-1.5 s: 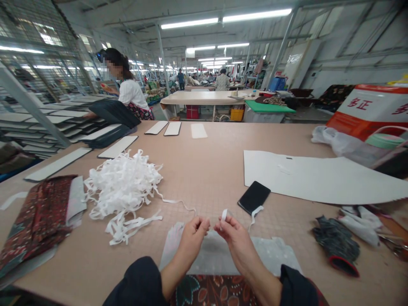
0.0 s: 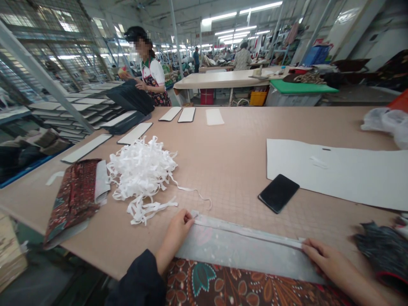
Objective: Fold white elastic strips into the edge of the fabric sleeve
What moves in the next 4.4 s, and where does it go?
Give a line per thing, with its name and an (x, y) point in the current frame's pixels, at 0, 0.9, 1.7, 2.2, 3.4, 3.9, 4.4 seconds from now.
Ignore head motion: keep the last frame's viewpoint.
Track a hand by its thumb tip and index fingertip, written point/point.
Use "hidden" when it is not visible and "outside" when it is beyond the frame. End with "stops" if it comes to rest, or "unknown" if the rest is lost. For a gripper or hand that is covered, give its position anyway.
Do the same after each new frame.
white elastic strip: (247, 232) (247, 231) (246, 230) (248, 229) (236, 225) (235, 225) (248, 232)
left hand: (192, 221)/(191, 221) (192, 221)/(192, 221) (200, 234)/(214, 225) (215, 231)/(228, 227) (260, 241)/(269, 233) (259, 243)/(266, 234) (196, 236)/(207, 226)
right hand: (301, 246)/(302, 254) (301, 245)/(301, 252) (304, 242)/(303, 249) (304, 242)/(302, 247) (312, 242)/(310, 243) (288, 246)/(277, 241) (322, 265)/(299, 253)

